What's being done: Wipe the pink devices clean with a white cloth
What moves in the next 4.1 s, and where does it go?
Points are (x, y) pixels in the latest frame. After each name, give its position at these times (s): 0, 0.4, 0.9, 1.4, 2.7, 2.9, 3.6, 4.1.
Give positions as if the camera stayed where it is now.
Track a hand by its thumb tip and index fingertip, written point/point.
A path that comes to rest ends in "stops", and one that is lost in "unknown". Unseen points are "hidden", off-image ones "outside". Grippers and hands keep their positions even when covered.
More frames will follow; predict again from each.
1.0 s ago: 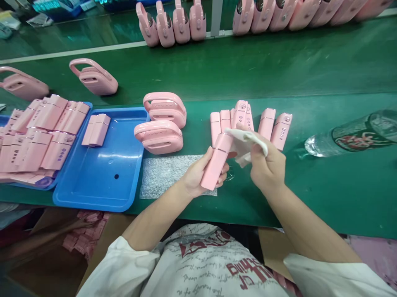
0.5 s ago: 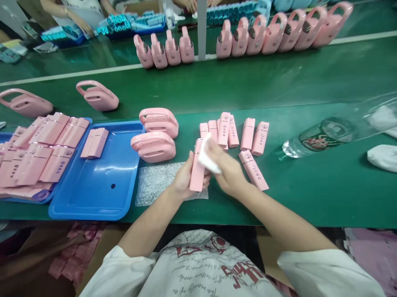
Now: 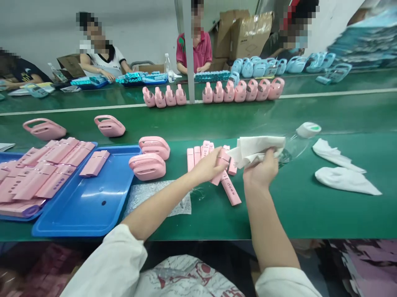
white cloth: (257, 148) (243, 151) (231, 157) (228, 158) (160, 201) (162, 188) (153, 196) (151, 193)
pink speaker with handle: (110, 126) (110, 126) (109, 128) (114, 129) (148, 203) (149, 201) (143, 203) (138, 204)
pink rectangular microphone: (220, 166) (229, 169) (221, 165) stops
left hand: (225, 166)/(222, 152) (231, 158)/(226, 150) (121, 123)/(115, 117) (103, 122)/(108, 119) (144, 214)/(152, 190) (142, 212)/(148, 192) (132, 210)/(140, 192) (124, 210)/(134, 193)
right hand: (269, 148)/(264, 145) (252, 147)/(249, 147) (233, 152)/(232, 148) (225, 153)/(227, 150) (165, 210)/(152, 197) (163, 211)/(151, 195) (159, 213)/(147, 197) (158, 217)/(143, 205)

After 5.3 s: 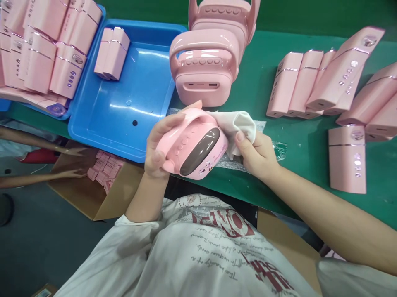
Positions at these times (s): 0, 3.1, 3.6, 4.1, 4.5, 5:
white cloth: (238, 130) hidden (338, 63) (347, 98) outside (251, 150)
pink speaker with handle: (194, 146) (247, 100) (261, 83) (285, 116) hidden hidden
left hand: (163, 152)/(183, 120) (237, 35)/(268, 29) (220, 36)/(299, 28) unknown
right hand: (239, 135)/(231, 156) (299, 181)/(269, 127) (267, 141)/(283, 88) (332, 128)/(314, 110) unknown

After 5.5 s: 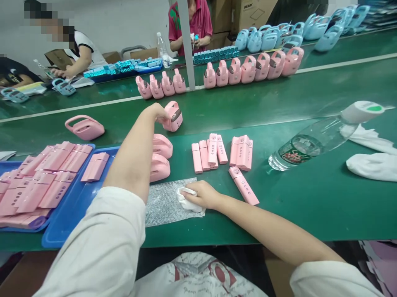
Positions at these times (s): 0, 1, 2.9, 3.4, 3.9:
pink speaker with handle: (161, 146) (161, 146) (163, 226) (162, 224) (159, 216)
pink rectangular microphone: (213, 149) (186, 129) (205, 124) stops
left hand: (176, 104)/(171, 106) (197, 128)/(194, 122) (156, 228)/(162, 221) (155, 228)/(163, 216) (149, 226)/(159, 211)

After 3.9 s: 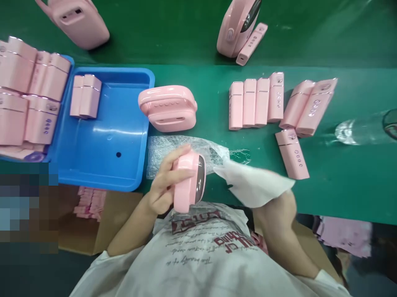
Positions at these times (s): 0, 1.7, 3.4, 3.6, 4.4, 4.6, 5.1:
white cloth: hidden (189, 182) (213, 191) (239, 184) (235, 182) (238, 175) (292, 41)
pink speaker with handle: (189, 179) (178, 181) (194, 182) (201, 182) (227, 207) (237, 200) (238, 93)
left hand: (178, 189)/(195, 176) (161, 173)/(173, 151) (162, 171)/(179, 154) (162, 171)/(177, 148) (239, 218)/(240, 169) (257, 236)/(252, 175) (189, 176)/(194, 164)

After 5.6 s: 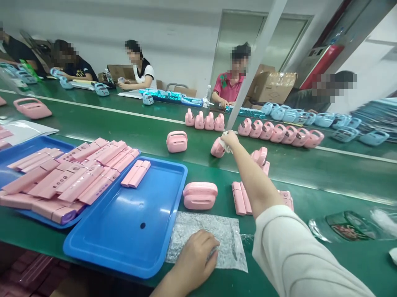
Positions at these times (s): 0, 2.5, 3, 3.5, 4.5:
white cloth: (226, 143) (229, 139) (201, 132) (195, 140) outside
pink speaker with handle: (218, 147) (227, 142) (197, 134) (202, 138) (225, 157)
pink speaker with handle: (177, 142) (177, 142) (177, 142) (189, 146) (243, 267)
right hand: (219, 135)/(222, 134) (224, 129)/(226, 132) (196, 125)/(198, 125) (193, 144)/(194, 141) (238, 289)/outside

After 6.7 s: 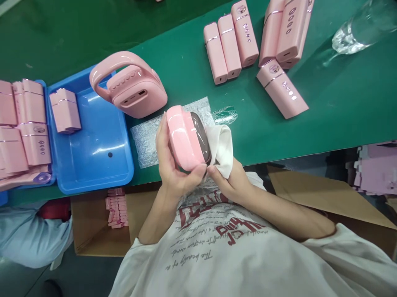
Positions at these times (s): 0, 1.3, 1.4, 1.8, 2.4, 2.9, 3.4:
white cloth: (221, 150) (167, 153) (190, 118) (188, 120) (160, 126) (150, 144) (156, 164)
pink speaker with handle: (188, 139) (155, 137) (167, 139) (180, 154) (186, 159) (184, 158) (178, 140)
left hand: (204, 176)/(169, 121) (135, 159)/(145, 120) (129, 158)/(131, 117) (119, 150)/(148, 119) (133, 140)/(159, 126) (134, 138)/(138, 122) (133, 134)/(144, 125)
right hand: (209, 169)/(203, 165) (179, 162)/(156, 153) (187, 136)/(179, 136) (199, 118)/(177, 126) (160, 138)/(167, 140) (150, 163)/(137, 144) (164, 185)/(138, 178)

